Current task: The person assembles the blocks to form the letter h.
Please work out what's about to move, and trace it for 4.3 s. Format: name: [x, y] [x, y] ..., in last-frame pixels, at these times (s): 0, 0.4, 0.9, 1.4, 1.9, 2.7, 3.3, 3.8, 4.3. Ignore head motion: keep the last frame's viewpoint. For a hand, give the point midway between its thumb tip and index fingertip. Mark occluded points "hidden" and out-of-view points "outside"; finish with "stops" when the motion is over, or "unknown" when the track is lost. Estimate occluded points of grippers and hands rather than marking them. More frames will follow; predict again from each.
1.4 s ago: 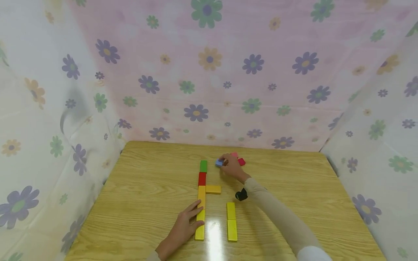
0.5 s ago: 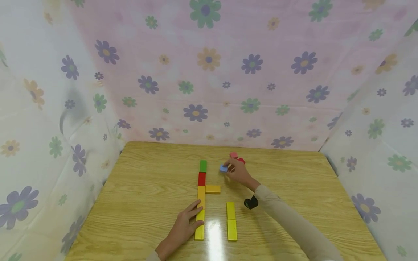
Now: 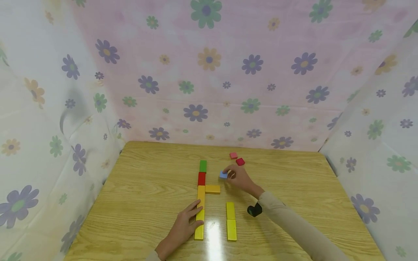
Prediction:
small blue square block: [223, 175] [224, 178] [225, 185] [225, 189] stops
right hand: [229, 176] [230, 180] [231, 187] [230, 192] [230, 192] [234, 176] [241, 165] stops

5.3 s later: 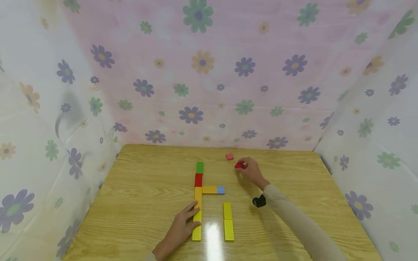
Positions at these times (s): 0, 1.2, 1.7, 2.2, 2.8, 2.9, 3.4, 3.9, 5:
small crimson square block: [240, 165] [237, 179] [235, 185] [232, 189] [228, 191] stops
right hand: [241, 167] [239, 181] [237, 188] [234, 192] [230, 192] [230, 193] [230, 192] [229, 191] [234, 182]

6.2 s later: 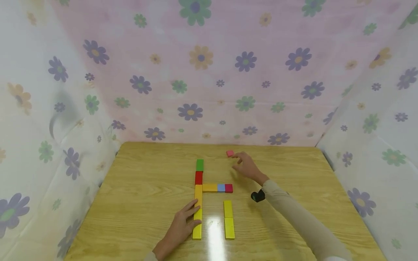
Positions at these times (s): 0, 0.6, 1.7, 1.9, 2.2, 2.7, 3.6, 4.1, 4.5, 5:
small pink square block: [230, 154] [230, 153] [233, 161] [234, 163] [235, 165] [234, 171] [235, 179] [232, 187] [230, 191] [228, 195]
right hand: [236, 163] [233, 155] [238, 162] [238, 164] [239, 167] [237, 173] [238, 182] [236, 188] [233, 194] [231, 197]

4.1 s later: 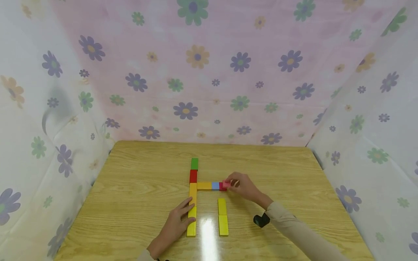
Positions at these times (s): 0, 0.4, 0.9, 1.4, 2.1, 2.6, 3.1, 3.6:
small pink square block: [227, 185] [224, 189] [223, 192] stops
right hand: [230, 186] [227, 192] [226, 195] [225, 196] [225, 201] [224, 212] stops

